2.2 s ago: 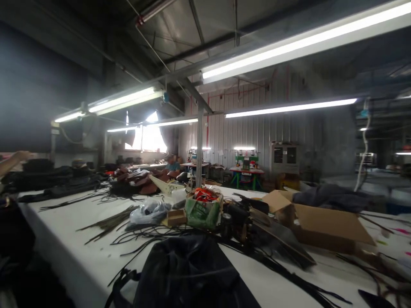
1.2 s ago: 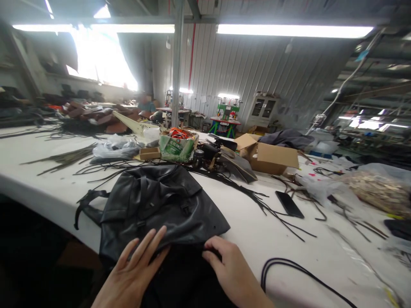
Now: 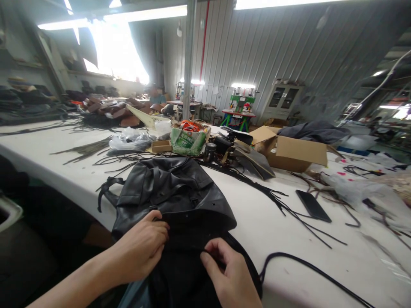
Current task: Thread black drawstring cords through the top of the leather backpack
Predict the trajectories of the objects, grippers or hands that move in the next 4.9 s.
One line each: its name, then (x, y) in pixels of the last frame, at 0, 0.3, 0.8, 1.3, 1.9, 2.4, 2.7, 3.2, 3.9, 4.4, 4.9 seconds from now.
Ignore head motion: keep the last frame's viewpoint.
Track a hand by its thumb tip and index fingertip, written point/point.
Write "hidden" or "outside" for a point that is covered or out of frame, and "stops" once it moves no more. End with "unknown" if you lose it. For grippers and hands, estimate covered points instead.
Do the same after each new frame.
black drawstring cord: (305, 265) (310, 274) (299, 281) (283, 282) (277, 285) (286, 288) (294, 288) (293, 296) hidden hidden hidden
right hand: (203, 252)/(204, 259) (199, 260)/(207, 277) (180, 262)/(182, 278) (170, 263)/(173, 281) (165, 260)/(164, 270) (169, 259)/(164, 266) (179, 269)/(175, 268) (217, 249)/(211, 254) (216, 241)/(210, 252) (223, 243)/(214, 247) (217, 243)/(213, 250)

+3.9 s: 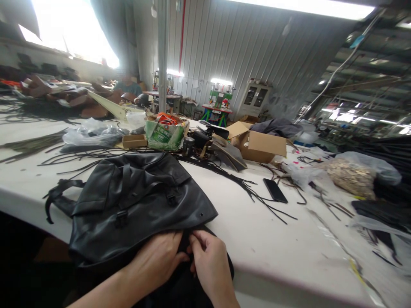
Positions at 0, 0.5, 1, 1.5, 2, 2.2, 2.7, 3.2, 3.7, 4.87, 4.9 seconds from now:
black leather backpack: (141, 210) (142, 208) (141, 207) (142, 209) (144, 207) (141, 219) stops
black drawstring cord: hidden hidden hidden hidden hidden (187, 224) (169, 227) (169, 237) (173, 225) (149, 181) (147, 169)
left hand: (182, 252)/(187, 239) (179, 226)/(174, 239) (181, 227)/(177, 240) (179, 225)/(188, 225) (182, 217)/(181, 223) (183, 219)/(182, 226) (166, 213)/(173, 200) (171, 218)/(173, 193) (178, 232)/(186, 236) (157, 103)/(162, 117) (157, 103)/(162, 117)
right hand: (193, 233)/(187, 244) (199, 234)/(191, 239) (194, 234)/(190, 242) (192, 232)/(186, 241) (190, 233)/(189, 228) (182, 227)/(172, 224) (166, 227)/(160, 240) (169, 225)/(162, 248) (174, 225)/(167, 246) (197, 207)/(191, 199) (203, 210)/(198, 203)

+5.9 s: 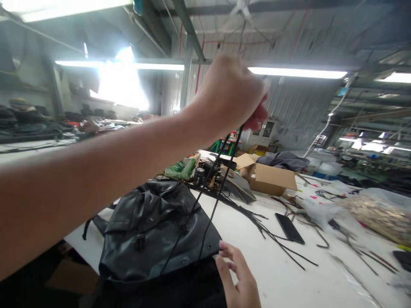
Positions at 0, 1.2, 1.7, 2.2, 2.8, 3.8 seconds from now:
black drawstring cord: (217, 184) (188, 207) (185, 216) (199, 236) (224, 237) (231, 241)
left hand: (260, 93)/(267, 112) (203, 146)/(213, 154) (174, 137)/(193, 149) (110, 294)/(106, 293) (108, 287)/outside (95, 299)/(100, 288)
right hand: (220, 255)/(221, 244) (189, 169)/(191, 155) (188, 156)/(187, 159) (145, 263)/(136, 266) (133, 278)/(126, 291) (114, 291)/(105, 298)

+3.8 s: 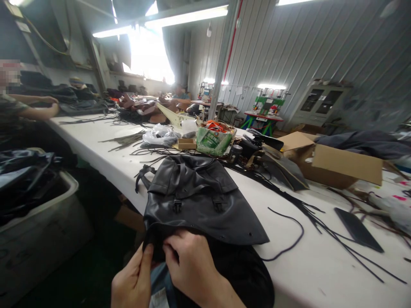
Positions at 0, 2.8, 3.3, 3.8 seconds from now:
black leather backpack: (198, 210) (193, 199) (198, 201) (204, 205)
black drawstring cord: (299, 235) outside (95, 27) (309, 221)
left hand: (152, 249)/(154, 240) outside outside/(104, 56) (156, 216)/(156, 227)
right hand: (168, 248)/(162, 252) (189, 201)/(183, 218) unknown

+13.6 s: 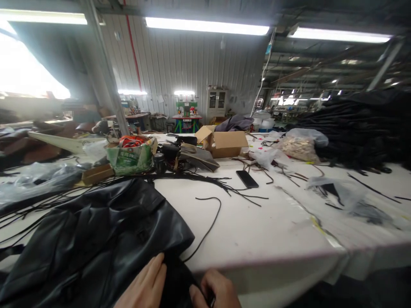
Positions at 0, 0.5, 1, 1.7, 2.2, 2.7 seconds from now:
black leather backpack: hidden (103, 256) (97, 263) (88, 277) (88, 276) (92, 268)
black drawstring cord: (215, 218) (215, 218) (213, 225) (257, 225) (205, 282) (183, 263)

